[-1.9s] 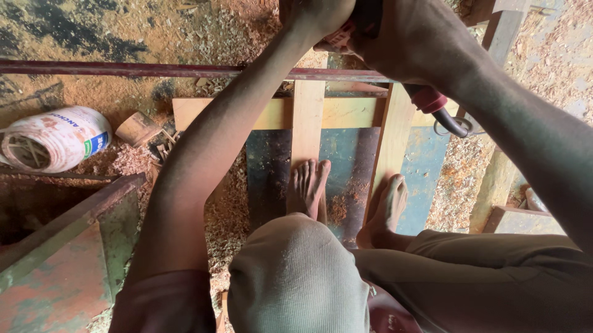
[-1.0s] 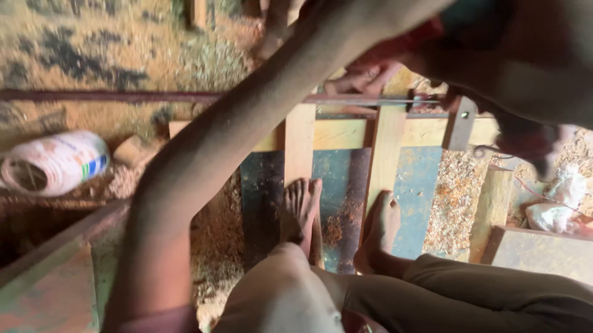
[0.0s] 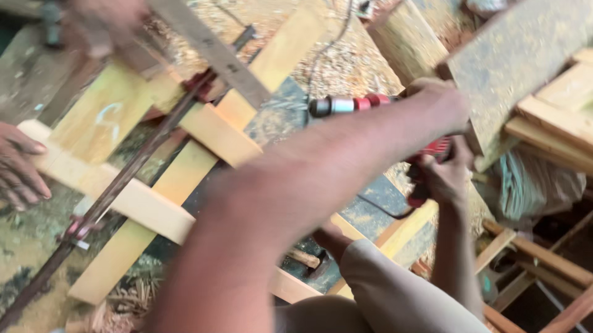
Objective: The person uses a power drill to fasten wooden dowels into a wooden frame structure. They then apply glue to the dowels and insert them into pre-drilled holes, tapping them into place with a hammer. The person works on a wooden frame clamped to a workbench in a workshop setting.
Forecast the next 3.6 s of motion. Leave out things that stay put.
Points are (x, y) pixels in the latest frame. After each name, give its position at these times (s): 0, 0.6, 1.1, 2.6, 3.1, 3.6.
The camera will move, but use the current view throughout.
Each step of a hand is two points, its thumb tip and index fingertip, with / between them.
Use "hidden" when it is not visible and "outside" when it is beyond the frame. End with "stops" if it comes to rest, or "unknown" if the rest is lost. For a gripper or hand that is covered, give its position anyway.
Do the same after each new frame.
red power drill: (408, 125) (405, 125) (385, 148) hidden hidden hidden
left hand: (457, 132)/(442, 119) (350, 150)/(350, 142) (211, 174)/(213, 158) (150, 162)/(135, 159) (168, 282)/(171, 285) (160, 286)/(168, 284)
right hand: (419, 155)/(431, 135) (417, 146)/(402, 148) (402, 160)/(393, 165) (298, 144)/(308, 147) unknown

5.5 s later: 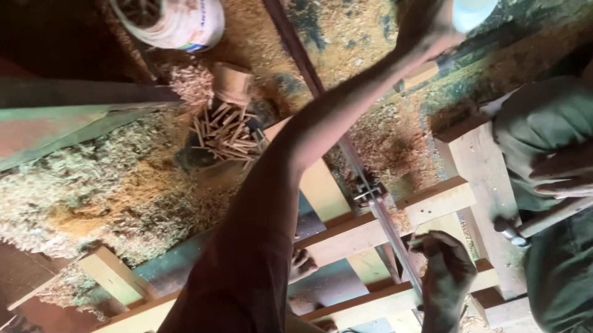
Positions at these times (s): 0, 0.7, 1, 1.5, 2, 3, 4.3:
small white glue jar: (474, 13) (409, 54) stops
thin wooden dowel: hidden hidden hidden (238, 120) (375, 176) (475, 75) (434, 42)
left hand: (450, 47)/outside (417, 159)/(387, 90) (217, 130)/(207, 115) (228, 124)/(232, 120) (352, 166)/(362, 156) (365, 64)/(358, 55) (364, 60)/(358, 58)
right hand: (427, 247)/(430, 236) (277, 225)/(277, 205) (310, 228)/(312, 211) (311, 226)/(312, 206) (397, 186)/(405, 171) (468, 98)/(492, 56) (447, 40)/(447, 33)

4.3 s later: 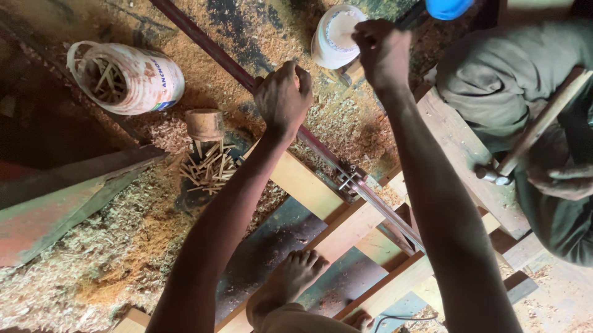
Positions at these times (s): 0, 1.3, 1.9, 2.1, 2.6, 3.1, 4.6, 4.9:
thin wooden dowel: (350, 35) (436, 177) (421, 182) (415, 180) (416, 182) hidden (401, 200) (396, 202)
left hand: (299, 69)/(294, 68) (300, 69)/(297, 69) (296, 69)/(298, 66) (300, 71)/(302, 70) (412, 184)/(416, 178) (412, 182)/(410, 180) (201, 168)/(198, 164) (191, 142)/(185, 145)
right hand: (360, 30)/(358, 25) (451, 181)/(451, 176) (436, 186)/(433, 186) (426, 183)/(422, 188) (418, 184)/(417, 185) (418, 204)/(427, 201) (409, 206)/(406, 209) (405, 203)/(402, 206)

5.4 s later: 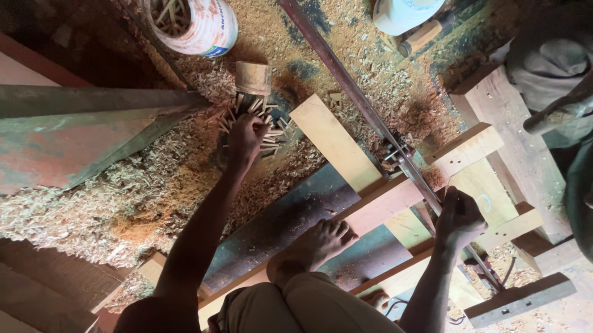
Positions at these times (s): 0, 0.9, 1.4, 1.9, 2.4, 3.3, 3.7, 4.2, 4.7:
thin wooden dowel: hidden (324, 136) (375, 136) (377, 139) (384, 142) (191, 143) stops
left hand: (267, 125)/(260, 125) (317, 137)/(327, 130) (369, 139)/(376, 117) (371, 142)/(378, 131) (370, 146)/(378, 129) (254, 136)/(248, 119) (271, 133)/(271, 121) (266, 136)/(265, 119) (267, 133)/(266, 131)
right hand: (455, 188)/(451, 192) (398, 185)/(396, 183) (375, 161)/(388, 151) (387, 166)/(390, 154) (409, 159)/(396, 159) (358, 198)/(358, 190) (360, 197)/(359, 187) (353, 196)/(354, 186) (349, 196)/(350, 184)

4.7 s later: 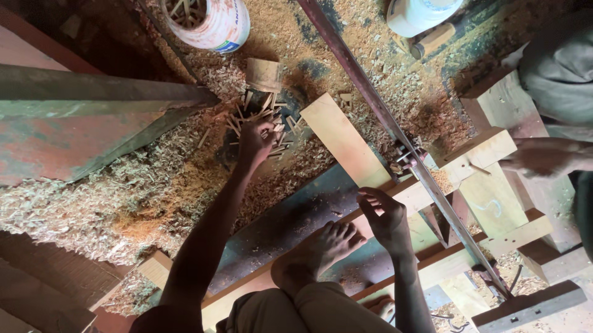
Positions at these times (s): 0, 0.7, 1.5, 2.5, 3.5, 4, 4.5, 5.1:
thin wooden dowel: (275, 129) (298, 141) hidden (449, 4) (497, 125) (474, 186) (462, 173) hidden
thin wooden dowel: hidden (293, 131) hidden outside outside outside outside hidden
left hand: (277, 132)/(276, 130) (294, 145)/(298, 138) (350, 30)/(353, 26) outside outside outside outside outside
right hand: (360, 200)/(361, 189) (334, 182)/(331, 171) (439, 86)/(432, 86) (468, 2)/outside (523, 138)/(520, 128) (481, 194)/(485, 192) (467, 183)/(471, 180) (467, 178)/(472, 176)

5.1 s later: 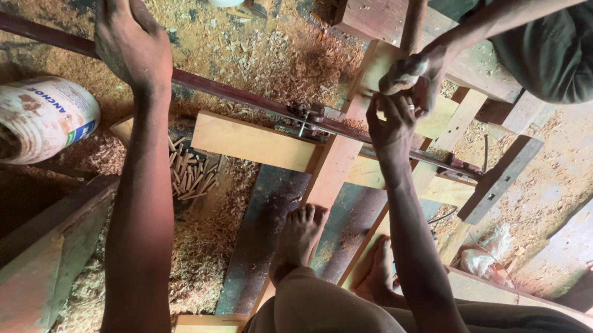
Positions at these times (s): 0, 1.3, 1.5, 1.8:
thin wooden dowel: hidden (251, 136) (250, 129) (215, 116)
left hand: (128, 4)/outside (263, 144)/(237, 105) (227, 142)/(200, 117) (203, 149)/(203, 138)
right hand: (375, 99)/(376, 95) (274, 124)/(265, 105) (281, 133)/(271, 114) (246, 124)/(236, 111)

